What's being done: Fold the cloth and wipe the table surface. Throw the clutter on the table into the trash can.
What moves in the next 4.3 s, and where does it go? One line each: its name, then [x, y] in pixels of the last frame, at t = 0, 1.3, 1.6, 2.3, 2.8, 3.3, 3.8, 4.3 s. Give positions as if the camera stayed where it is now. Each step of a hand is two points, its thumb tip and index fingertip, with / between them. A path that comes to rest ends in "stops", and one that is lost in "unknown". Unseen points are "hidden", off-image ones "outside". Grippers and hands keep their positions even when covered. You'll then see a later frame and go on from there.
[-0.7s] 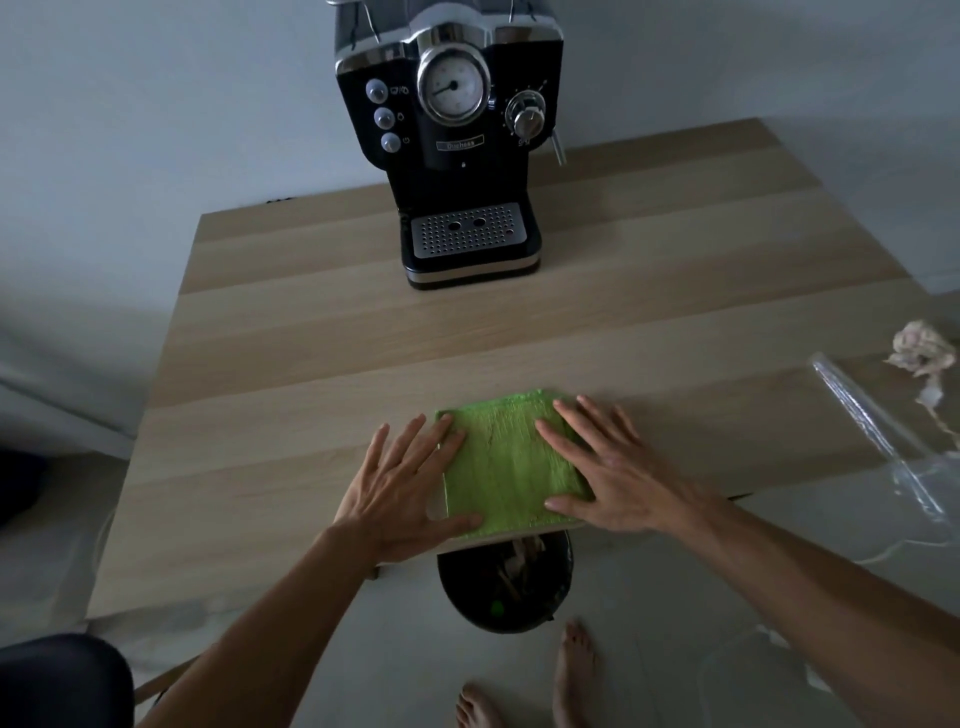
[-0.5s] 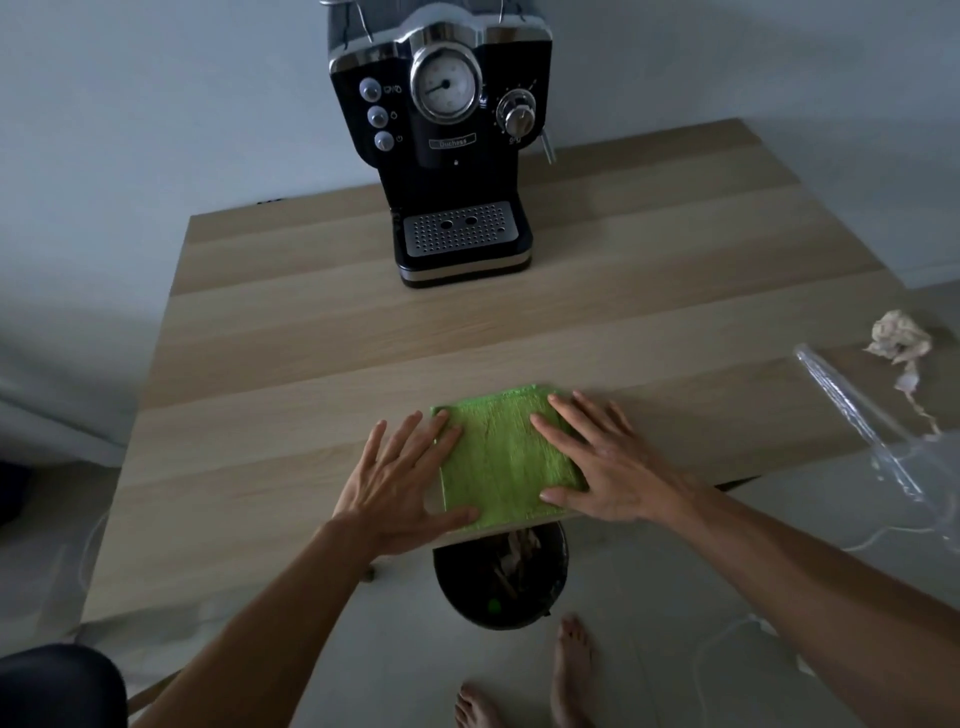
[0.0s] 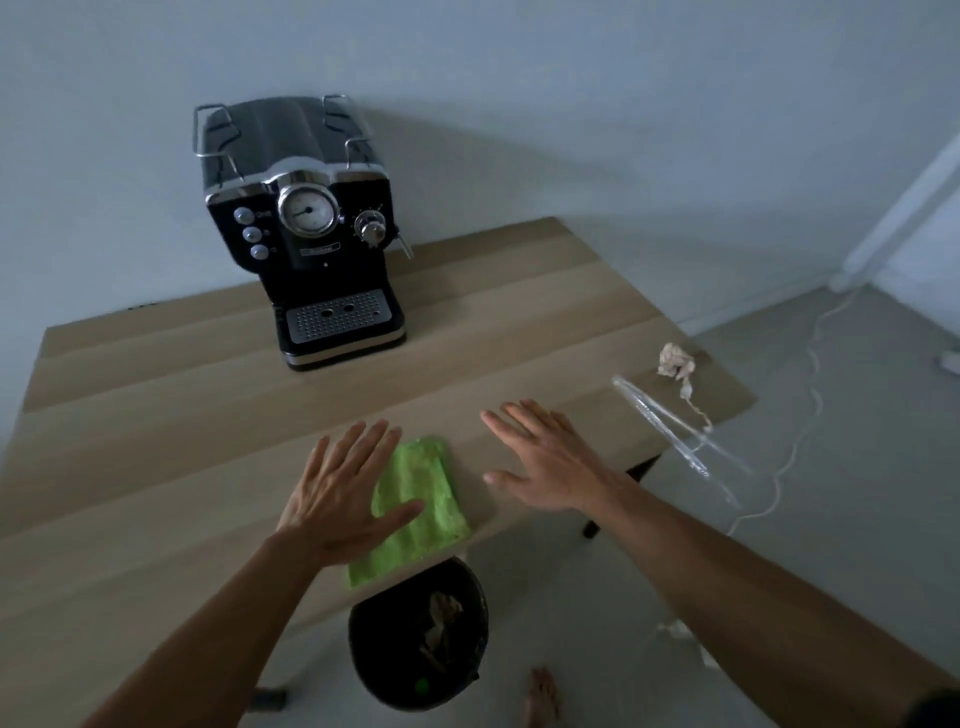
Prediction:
clear plastic wrapper: [675, 435] [670, 456] [644, 427] [498, 587] [386, 710] [418, 676] [447, 615] [443, 606]
crumpled white tissue: [677, 363] [669, 365] [639, 347] [341, 567] [399, 631] [422, 636] stops
left hand: [421, 501]/[396, 422] [617, 418]/[619, 411] [590, 388]/[579, 398] outside outside [354, 725]/[357, 716] [393, 642]/[395, 635] [398, 639]/[389, 633]
right hand: [486, 471]/[485, 405] [666, 360]/[661, 361] [646, 348]/[634, 340] [337, 580]/[326, 548] [396, 644]/[381, 635] [411, 622]/[403, 593] [449, 587]/[441, 561] [441, 596]/[430, 568]

